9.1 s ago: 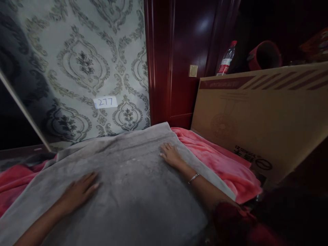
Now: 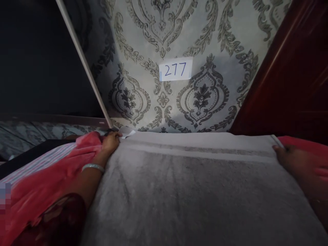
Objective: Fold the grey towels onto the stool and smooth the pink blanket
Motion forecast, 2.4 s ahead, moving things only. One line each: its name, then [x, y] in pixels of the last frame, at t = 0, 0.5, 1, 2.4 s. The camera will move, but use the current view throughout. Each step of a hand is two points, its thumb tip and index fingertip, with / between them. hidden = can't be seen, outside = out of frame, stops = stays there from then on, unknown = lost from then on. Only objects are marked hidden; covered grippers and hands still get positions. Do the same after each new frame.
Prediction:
grey towel: [195, 188] [196, 186] [195, 186] [188, 206]
left hand: [117, 136]/[121, 136] [120, 135]/[121, 132] [118, 135]/[119, 134] [134, 141]/[132, 136]

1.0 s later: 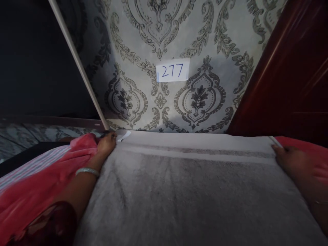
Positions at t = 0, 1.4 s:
grey towel: [192, 188] [186, 209]
left hand: [114, 137]/[116, 136] [130, 143]/[128, 137]

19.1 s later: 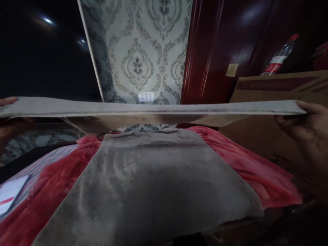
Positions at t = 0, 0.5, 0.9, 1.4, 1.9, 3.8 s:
grey towel: hidden hidden [159, 174] [159, 176] [158, 176] [149, 170]

